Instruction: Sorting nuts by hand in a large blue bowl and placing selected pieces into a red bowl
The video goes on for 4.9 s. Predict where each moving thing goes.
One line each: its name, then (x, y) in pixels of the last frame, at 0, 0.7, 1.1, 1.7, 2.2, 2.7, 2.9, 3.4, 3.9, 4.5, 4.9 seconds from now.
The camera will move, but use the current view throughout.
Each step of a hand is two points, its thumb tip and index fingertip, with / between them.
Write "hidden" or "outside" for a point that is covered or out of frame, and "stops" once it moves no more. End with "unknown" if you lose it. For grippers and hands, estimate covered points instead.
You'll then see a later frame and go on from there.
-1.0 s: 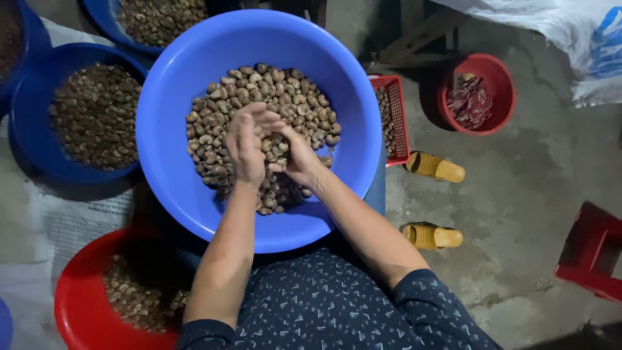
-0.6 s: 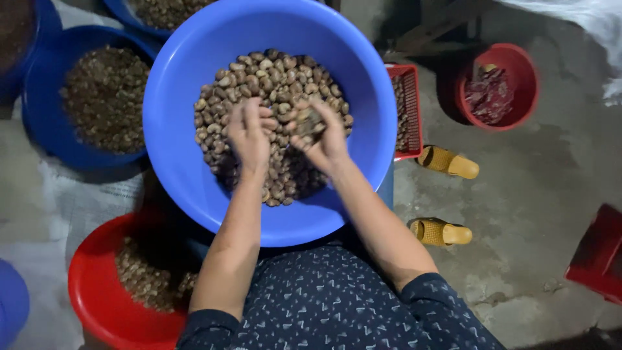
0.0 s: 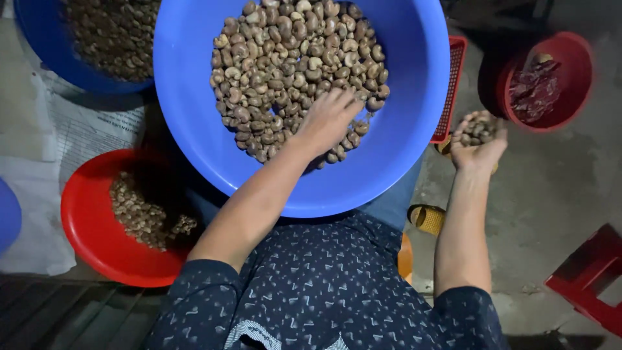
left hand: (339, 115)/(362, 106) (349, 123)/(354, 111) (301, 73)/(312, 73) (321, 111)/(319, 114) (316, 96)/(311, 103) (323, 103)/(331, 96) (330, 114)/(341, 103) (319, 68)/(325, 77) (327, 82)/(330, 85) (320, 115)/(322, 117) (327, 79)/(330, 85)
right hand: (500, 118)/(486, 113) (481, 100)/(482, 93) (360, 121)/(359, 93) (362, 135)/(358, 130) (350, 111)/(356, 108) (353, 94)/(357, 94) (385, 71)/(384, 70) (350, 103)/(353, 92) (345, 101)/(346, 91) (361, 92)/(370, 95) (353, 99)/(360, 93)

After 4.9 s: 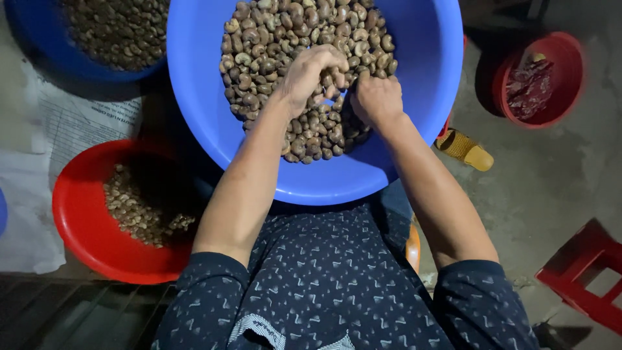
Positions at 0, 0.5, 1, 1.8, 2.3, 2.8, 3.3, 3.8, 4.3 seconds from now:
handful of brown cashew nuts: hidden (400, 59) hidden hidden hidden (358, 77) (343, 74) (515, 90) hidden
left hand: (340, 64)/(343, 71) (335, 88)/(342, 78) (329, 74)/(332, 64) (326, 92)/(333, 67) (336, 70)/(331, 64) (327, 30)/(332, 39) (324, 28)/(341, 39) (362, 103)/(371, 86) (345, 85)/(342, 82)
right hand: (358, 90)/(365, 84) (402, 38)/(393, 45) (351, 94)/(354, 87) (376, 77)/(380, 69) (346, 82)/(351, 72) (352, 62)/(351, 67) (348, 45)/(333, 57) (534, 71)/(517, 67) (506, 76)/(506, 85)

